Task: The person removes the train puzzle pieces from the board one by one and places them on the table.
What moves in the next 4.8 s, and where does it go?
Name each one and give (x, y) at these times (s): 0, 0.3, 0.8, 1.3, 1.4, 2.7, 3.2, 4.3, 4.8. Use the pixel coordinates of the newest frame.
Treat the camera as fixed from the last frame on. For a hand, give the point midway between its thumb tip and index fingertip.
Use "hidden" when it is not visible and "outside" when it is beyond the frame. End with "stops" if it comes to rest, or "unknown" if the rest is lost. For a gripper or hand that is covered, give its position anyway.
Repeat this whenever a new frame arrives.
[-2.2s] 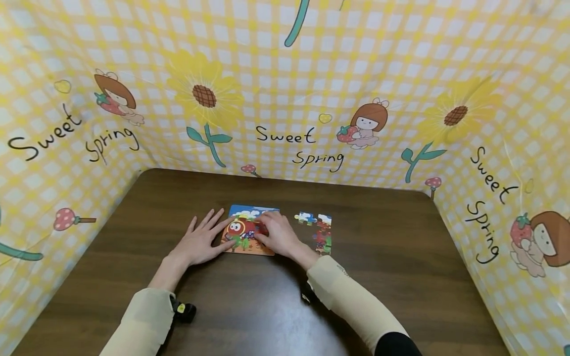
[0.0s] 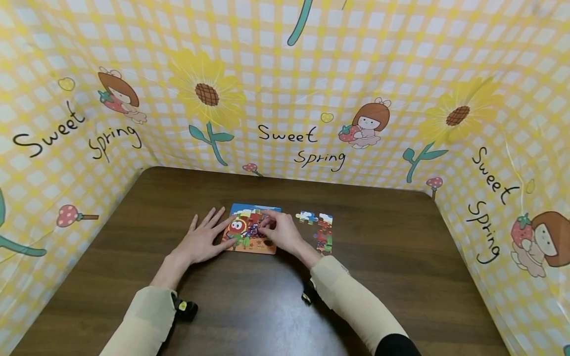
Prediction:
red train body puzzle piece: (254, 226) (275, 220) (300, 231) (302, 236) (301, 235) hidden (303, 236) stops
right hand: (251, 219) (270, 217) (295, 226) (296, 231) (297, 232) (265, 227) (237, 236) (235, 243) (235, 243)

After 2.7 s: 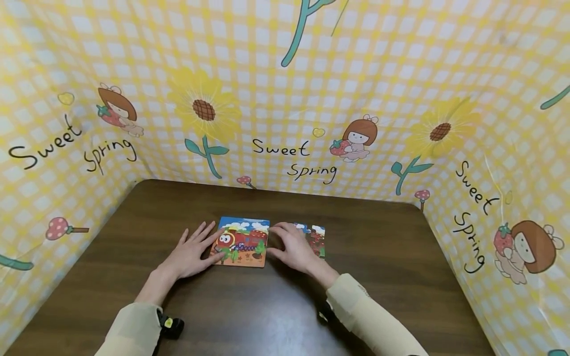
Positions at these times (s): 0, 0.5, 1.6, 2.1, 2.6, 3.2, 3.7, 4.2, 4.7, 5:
orange desert ground puzzle piece: (239, 258) (239, 258) (238, 258) (239, 256) (256, 250) (292, 259) (292, 262) stops
right hand: (258, 237) (231, 247) (229, 254) (229, 254) (248, 249) (282, 257) (286, 256) (280, 226) (250, 222) (237, 222)

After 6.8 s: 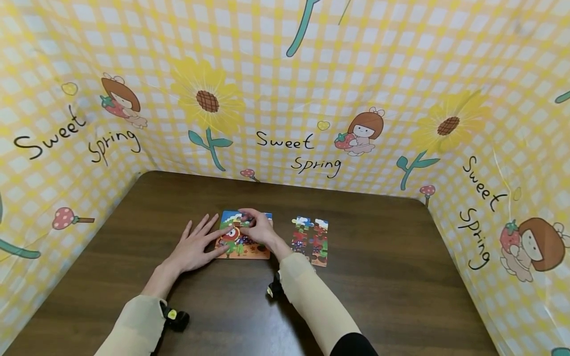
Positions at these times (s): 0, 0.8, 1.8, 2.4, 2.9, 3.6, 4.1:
blue sky corner puzzle piece: (232, 218) (233, 217) (251, 213) (284, 218) stops
right hand: (230, 220) (232, 218) (246, 213) (276, 216) (276, 220) (236, 226) (231, 226)

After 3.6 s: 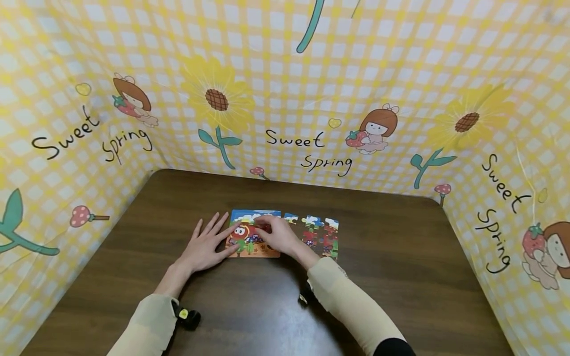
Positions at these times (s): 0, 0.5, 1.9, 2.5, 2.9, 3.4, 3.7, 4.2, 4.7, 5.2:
train face puzzle piece: (240, 231) (240, 231) (242, 232) (255, 228) (282, 226) (290, 232) stops
right hand: (245, 225) (241, 224) (234, 232) (248, 227) (272, 226) (282, 232) (281, 233) (280, 231) (252, 233) (233, 243)

